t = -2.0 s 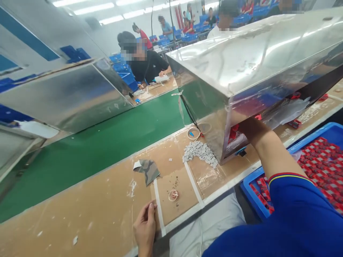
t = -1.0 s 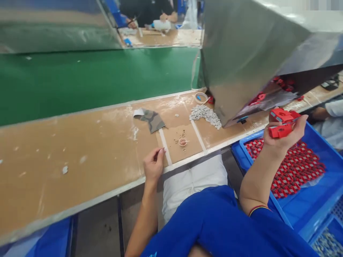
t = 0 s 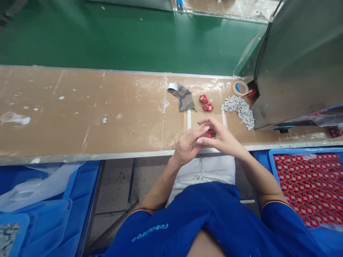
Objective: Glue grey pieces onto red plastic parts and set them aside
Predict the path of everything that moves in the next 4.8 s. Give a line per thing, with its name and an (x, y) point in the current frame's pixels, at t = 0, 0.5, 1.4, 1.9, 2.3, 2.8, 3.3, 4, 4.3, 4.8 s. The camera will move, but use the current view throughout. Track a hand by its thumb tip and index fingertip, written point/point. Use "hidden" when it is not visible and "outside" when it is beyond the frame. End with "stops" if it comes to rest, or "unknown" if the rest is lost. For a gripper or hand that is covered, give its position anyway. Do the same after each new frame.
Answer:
red plastic toy cab: (207, 135) (202, 143) (203, 144) (203, 145) (203, 144) (200, 142) (200, 144) stops
thin white glue stick: (211, 133) (211, 132) (213, 140) (209, 141) (213, 135) stops
small grey plastic piece: hidden hidden hidden hidden hidden (228, 111) (228, 121) (208, 144) (205, 144) (203, 145)
left hand: (203, 144)/(202, 128) (204, 148)/(204, 138) (205, 147)/(204, 141) (205, 147)/(204, 141) (205, 147)/(204, 140) (200, 146)/(200, 134) (201, 146)/(202, 137) (203, 149)/(203, 140) (202, 149)/(204, 141) (202, 148)/(204, 143)
right hand: (196, 138)/(197, 125) (213, 134)/(211, 130) (217, 140)/(218, 140) (211, 142)/(211, 142) (218, 135)/(217, 135) (229, 115)/(225, 114) (231, 121)/(227, 122) (208, 144)/(206, 145) (207, 144)/(205, 145) (206, 147)/(201, 147)

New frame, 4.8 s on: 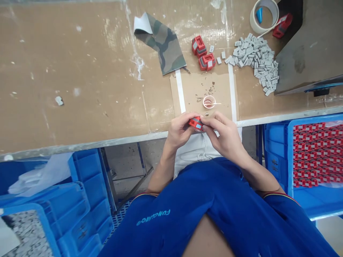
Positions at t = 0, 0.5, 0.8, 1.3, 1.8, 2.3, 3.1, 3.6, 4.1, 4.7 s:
red plastic toy cab: (196, 124) (200, 121) (199, 121) (200, 121) (200, 122) (334, 107) outside outside hidden hidden
red plastic toy cab: (207, 62) (207, 62) (207, 62) (207, 62) (207, 62) (208, 64) (179, 86) (160, 100) (192, 114) (201, 122)
left hand: (200, 126)/(203, 118) (205, 134)/(203, 113) (203, 130)/(205, 115) (202, 131)/(204, 115) (203, 134)/(203, 117) (221, 74)/(220, 61) unknown
right hand: (206, 125)/(199, 125) (208, 125)/(205, 125) (206, 125)/(203, 126) (207, 127)/(205, 130) (206, 129)/(208, 134) (334, 115)/(331, 122) outside outside (311, 115)/(311, 107) (216, 98)/(216, 100)

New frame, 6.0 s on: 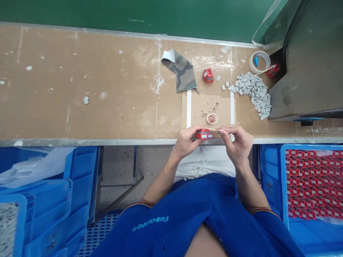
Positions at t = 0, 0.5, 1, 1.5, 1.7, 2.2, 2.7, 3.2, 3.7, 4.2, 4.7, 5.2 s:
thin white glue stick: (215, 130) (215, 122) stops
small grey plastic piece: (223, 87) (223, 87) (227, 95) (235, 105) (220, 131) (209, 135) (209, 140) (209, 135) (210, 142) (209, 140) (208, 140) (208, 142)
left hand: (206, 138)/(207, 131) (207, 139)/(206, 130) (205, 139)/(206, 130) (206, 141)/(206, 128) (205, 140)/(209, 130) (205, 140)/(208, 130) (206, 144)/(210, 135) (207, 141)/(208, 129) (208, 148)/(211, 134) (205, 143)/(208, 130) (204, 142)/(208, 129) (204, 146)/(211, 133)
right hand: (221, 129)/(221, 132) (227, 102)/(221, 96) (228, 96)/(225, 97) (238, 108)/(235, 107) (223, 131)/(218, 130) (211, 135)/(209, 139) (212, 141)/(207, 143) (211, 137)/(208, 139) (211, 142)/(208, 142) (210, 138)/(209, 142) (208, 140)/(209, 144) (210, 143)/(210, 147)

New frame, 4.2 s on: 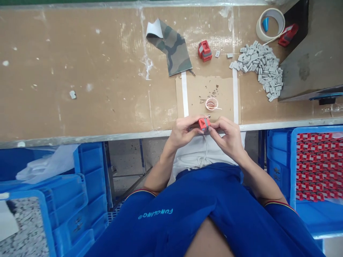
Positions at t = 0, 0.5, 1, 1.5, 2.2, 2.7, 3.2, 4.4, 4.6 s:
red plastic toy cab: (204, 124) (204, 122) (206, 125) (204, 123) (203, 129) outside outside hidden hidden
red plastic toy cab: (205, 51) (205, 51) (205, 51) (205, 51) (205, 51) (192, 70) (175, 94) (198, 121) (200, 120)
thin white glue stick: (215, 108) (215, 108) (215, 108) (215, 108) (215, 108) (215, 108) (215, 108) (221, 103) (214, 115)
left hand: (205, 132)/(208, 118) (204, 131)/(207, 116) (204, 135)/(211, 120) (203, 133)/(209, 120) (198, 139)/(209, 120) unknown
right hand: (210, 127)/(209, 131) (209, 129)/(210, 133) (210, 132)/(211, 136) (209, 129)/(213, 136) (211, 137)/(216, 144) outside outside (229, 103)/(230, 106) (221, 116)/(221, 116)

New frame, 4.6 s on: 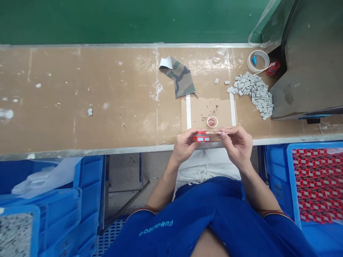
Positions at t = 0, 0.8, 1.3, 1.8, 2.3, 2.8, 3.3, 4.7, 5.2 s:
red plastic toy cab: (202, 136) (200, 136) (201, 137) (199, 139) (201, 142) (202, 144) (202, 147) (202, 138) (202, 138)
thin white glue stick: (214, 133) (214, 124) stops
small grey plastic piece: hidden hidden (237, 92) (233, 121) (212, 138) (207, 142) (207, 146) (205, 143) (205, 143)
left hand: (203, 141)/(204, 132) (202, 142)/(203, 132) (202, 142)/(204, 132) (202, 143)/(204, 131) (204, 148)/(206, 136) (205, 147)/(209, 135) (203, 147)/(210, 140) (205, 148)/(206, 132) (205, 148)/(205, 134)
right hand: (220, 134)/(221, 134) (217, 127)/(215, 124) (240, 94)/(237, 95) (236, 121)/(236, 122) (216, 141)/(213, 140) (209, 142)/(207, 144) (209, 146)/(209, 153) (207, 146)/(206, 149) (206, 143)/(208, 149)

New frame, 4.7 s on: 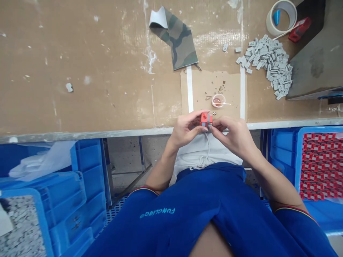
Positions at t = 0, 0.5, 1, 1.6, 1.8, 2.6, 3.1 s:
red plastic toy cab: (206, 119) (206, 119) (205, 121) (210, 129) (220, 141) (223, 138) (228, 134)
left hand: (209, 131)/(211, 113) (209, 131)/(209, 115) (209, 129)/(209, 118) (203, 134)/(205, 120) (215, 149)/(214, 130) (218, 145)/(217, 143) (220, 138)/(218, 137)
right hand: (211, 128)/(210, 132) (209, 126)/(212, 132) (207, 127)/(210, 132) (205, 138)/(207, 119) (212, 148)/(215, 125) (217, 146)/(215, 127) (220, 143)/(221, 123)

